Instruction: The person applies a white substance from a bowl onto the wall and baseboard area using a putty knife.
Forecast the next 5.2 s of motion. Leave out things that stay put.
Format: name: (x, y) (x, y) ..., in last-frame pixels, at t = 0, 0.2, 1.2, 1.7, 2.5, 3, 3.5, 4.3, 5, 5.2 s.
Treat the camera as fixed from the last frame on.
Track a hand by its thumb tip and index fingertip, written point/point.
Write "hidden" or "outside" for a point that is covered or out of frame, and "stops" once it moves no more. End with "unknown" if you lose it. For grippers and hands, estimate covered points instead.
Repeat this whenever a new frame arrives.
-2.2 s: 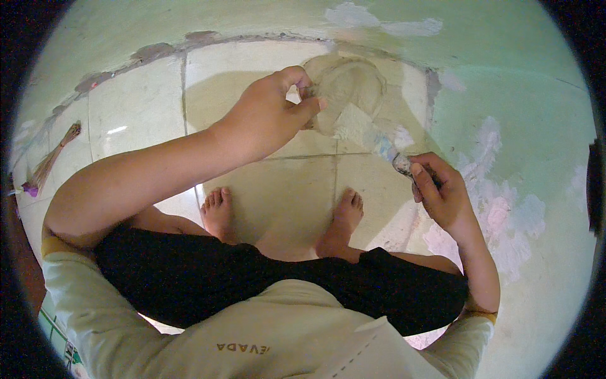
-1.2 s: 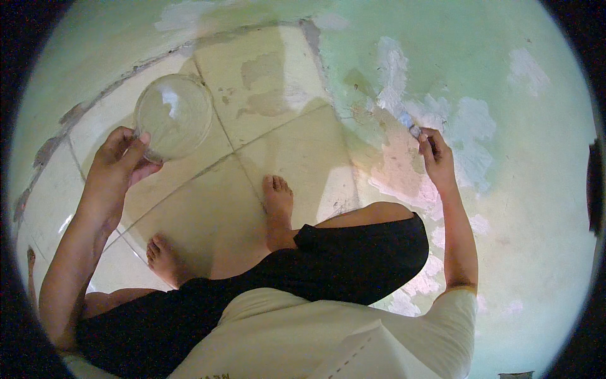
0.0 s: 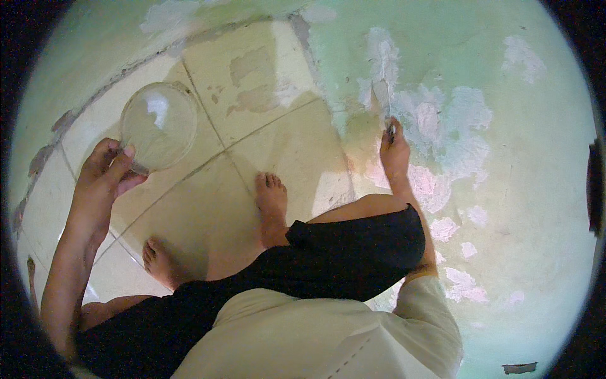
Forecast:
putty knife with dark handle: (386, 110) (377, 128) (363, 133) (363, 140) (369, 118) (363, 127) (368, 129) (375, 116) (376, 123) (367, 141)
right hand: (387, 133)/(394, 120) (369, 145)/(381, 134) (360, 143)/(364, 141) (358, 148)/(362, 147) (363, 135)/(366, 132) (360, 143)/(364, 141) (361, 143)/(364, 142) (373, 129)/(374, 132) (372, 136)/(370, 139) (365, 150)/(362, 153)

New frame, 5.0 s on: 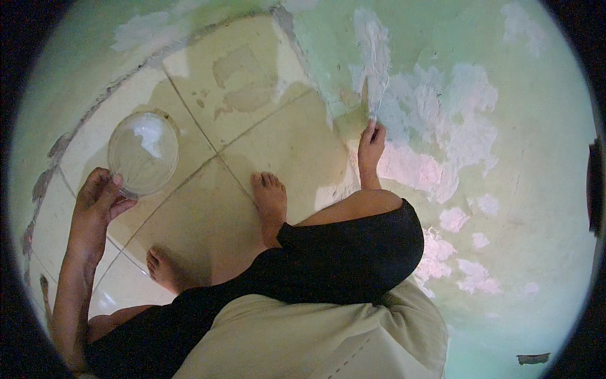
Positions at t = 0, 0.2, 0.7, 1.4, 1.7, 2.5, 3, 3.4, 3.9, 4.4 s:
clear plastic bowl of putty: (143, 153) (143, 150) (143, 150) (145, 154) (144, 152) (146, 154) (147, 152) (148, 150) (154, 149) (156, 147)
putty knife with dark handle: (373, 112) (366, 132) (354, 137) (357, 114) (353, 130) (355, 119) (366, 117) (374, 112) (378, 108) (394, 98)
left hand: (118, 176)/(119, 179) (117, 175)/(119, 177) (116, 175)/(119, 178) (118, 176)/(121, 179) (118, 174)/(121, 177) (120, 175)/(122, 180) (122, 172)/(124, 177) (122, 171)/(124, 173) (126, 168)/(126, 175) (131, 165)/(130, 174)
right hand: (370, 125)/(369, 129) (364, 141)/(362, 144) (352, 146)/(350, 149) (354, 129)/(353, 133) (352, 139)/(351, 143) (355, 133)/(357, 137) (372, 132)/(378, 137) (381, 124)/(390, 128) (383, 115)/(394, 118) (404, 98)/(418, 100)

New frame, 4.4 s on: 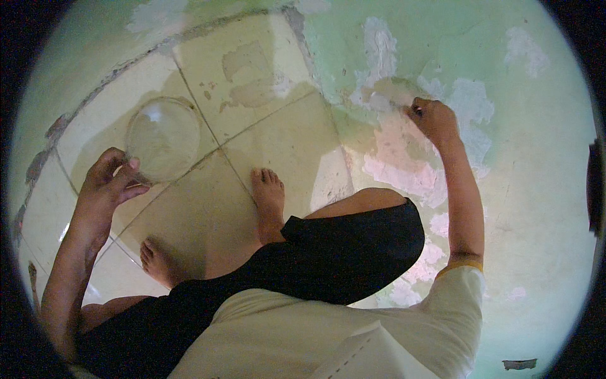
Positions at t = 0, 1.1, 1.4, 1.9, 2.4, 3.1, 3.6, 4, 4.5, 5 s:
clear plastic bowl of putty: (163, 140) (166, 140) (159, 141) (153, 142) (159, 137) (168, 132) (182, 130) (186, 128) (183, 109) (182, 102)
putty knife with dark handle: (400, 107) (392, 82) (410, 65) (416, 50) (422, 55) (221, 114) (213, 137) (214, 132) (232, 107) (237, 104)
left hand: (135, 158)/(132, 167) (139, 157)/(135, 167) (135, 159)/(131, 169) (134, 159)/(131, 163) (135, 155)/(133, 161) (146, 152)/(144, 155) (159, 152)/(152, 153) (160, 151)/(158, 149) (157, 132)/(155, 136) (155, 123)/(156, 131)
right hand: (410, 108)/(422, 111) (400, 80)/(414, 78) (416, 65)/(429, 64) (429, 55)/(443, 58) (436, 56)/(450, 63) (251, 124)/(255, 115) (241, 142)/(238, 130) (241, 136)/(236, 123) (267, 125)/(265, 113) (279, 119)/(272, 114)

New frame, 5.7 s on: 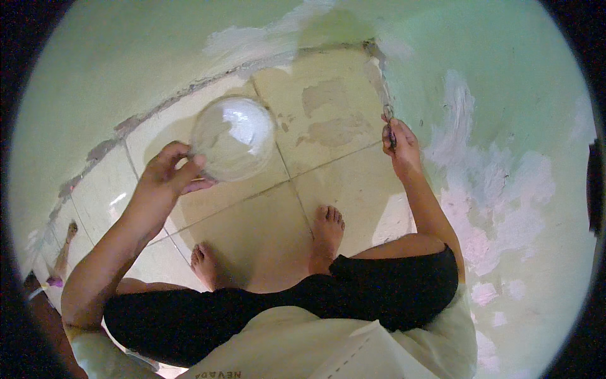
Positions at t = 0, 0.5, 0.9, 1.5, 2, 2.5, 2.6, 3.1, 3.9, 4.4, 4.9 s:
clear plastic bowl of putty: (234, 138) (237, 150) (265, 137) (254, 118) (246, 123) (247, 123) (241, 126) (243, 119) stops
putty knife with dark handle: (388, 111) (381, 74) (383, 79) (381, 73) (386, 75) (391, 92) (393, 98) (393, 86) (389, 81) (383, 72) (389, 87)
left hand: (201, 159)/(199, 161) (198, 178)/(196, 179) (228, 164)/(225, 161) (214, 144)/(210, 143) (205, 151)/(203, 140) (207, 150)/(204, 145) (202, 155)/(198, 146) (202, 145)/(201, 147) (205, 147)/(202, 146) (202, 148)/(197, 140) (205, 142)/(201, 138)
right hand: (393, 120)/(382, 119) (386, 91)/(379, 92) (385, 95)/(377, 97) (386, 88)/(380, 90) (391, 89)/(384, 92) (397, 98)/(391, 103) (397, 107)/(391, 111) (397, 95)/(389, 96) (394, 93)/(389, 98) (387, 85)/(381, 88) (396, 100)/(389, 104)

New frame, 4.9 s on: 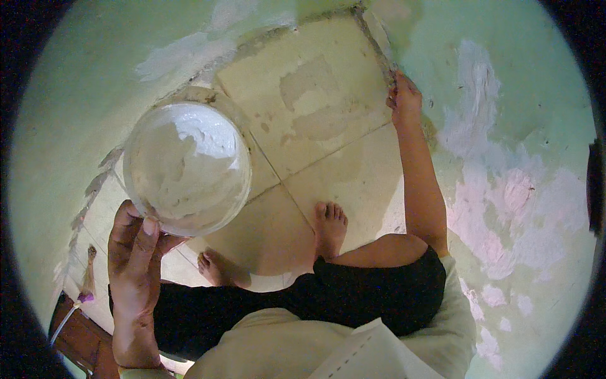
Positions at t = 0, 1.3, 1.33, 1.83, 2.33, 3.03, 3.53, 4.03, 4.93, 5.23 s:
clear plastic bowl of putty: (187, 168) (216, 151) (215, 151) (202, 155) (205, 152) (210, 145) (210, 148) (212, 152) (213, 155) (209, 163)
putty knife with dark handle: (389, 60) (263, 145) (265, 145) (360, 115) (386, 57) (387, 46) (390, 59) (401, 74) (402, 53) (414, 55)
left hand: (145, 220)/(153, 194) (191, 195)/(188, 183) (190, 194)/(188, 183) (175, 202)/(174, 197) (174, 197)/(171, 192) (175, 187)/(176, 184) (176, 190)/(176, 186) (177, 195)/(175, 188) (179, 199)/(173, 192) (172, 214)/(170, 204)
right hand: (399, 76)/(391, 80) (299, 164)/(293, 136) (301, 163)/(296, 137) (378, 132)/(367, 124) (390, 74)/(384, 75) (390, 59)/(383, 64) (394, 74)/(385, 75) (409, 85)/(401, 87) (411, 61)/(406, 64) (423, 61)/(420, 67)

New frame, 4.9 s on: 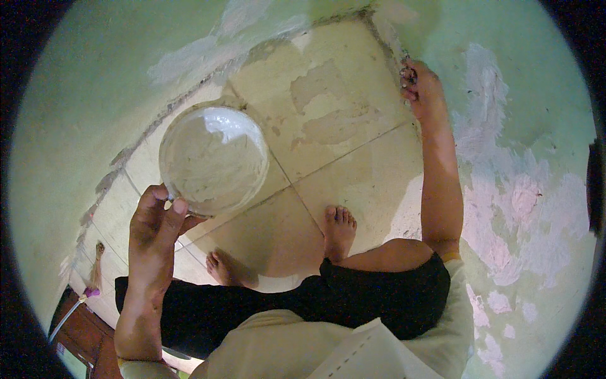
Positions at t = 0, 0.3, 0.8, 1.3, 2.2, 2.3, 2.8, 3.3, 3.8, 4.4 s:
clear plastic bowl of putty: (214, 159) (210, 167) (188, 201) (167, 251) (171, 263) (170, 263) (171, 261) (164, 256) stops
putty knife with dark handle: (402, 54) (413, 55) (407, 39) (393, 22) (406, 9) (400, 13) (409, 15) (414, 24) (420, 24) (407, 23)
left hand: (181, 202)/(177, 195) (175, 216)/(172, 207) (153, 260)/(153, 248) (145, 299)/(144, 278) (146, 315)/(140, 283) (146, 317)/(139, 284) (145, 313)/(135, 285) (137, 317)/(130, 285) (133, 315)/(130, 288) (136, 320)/(131, 291)
right hand: (412, 62)/(407, 65) (423, 61)/(420, 67) (414, 36)/(411, 43) (393, 15)/(403, 21) outside (403, 2)/(409, 2) (410, 7)/(419, 8) (418, 11)/(428, 13) (428, 14)/(434, 19) (418, 14)/(420, 15)

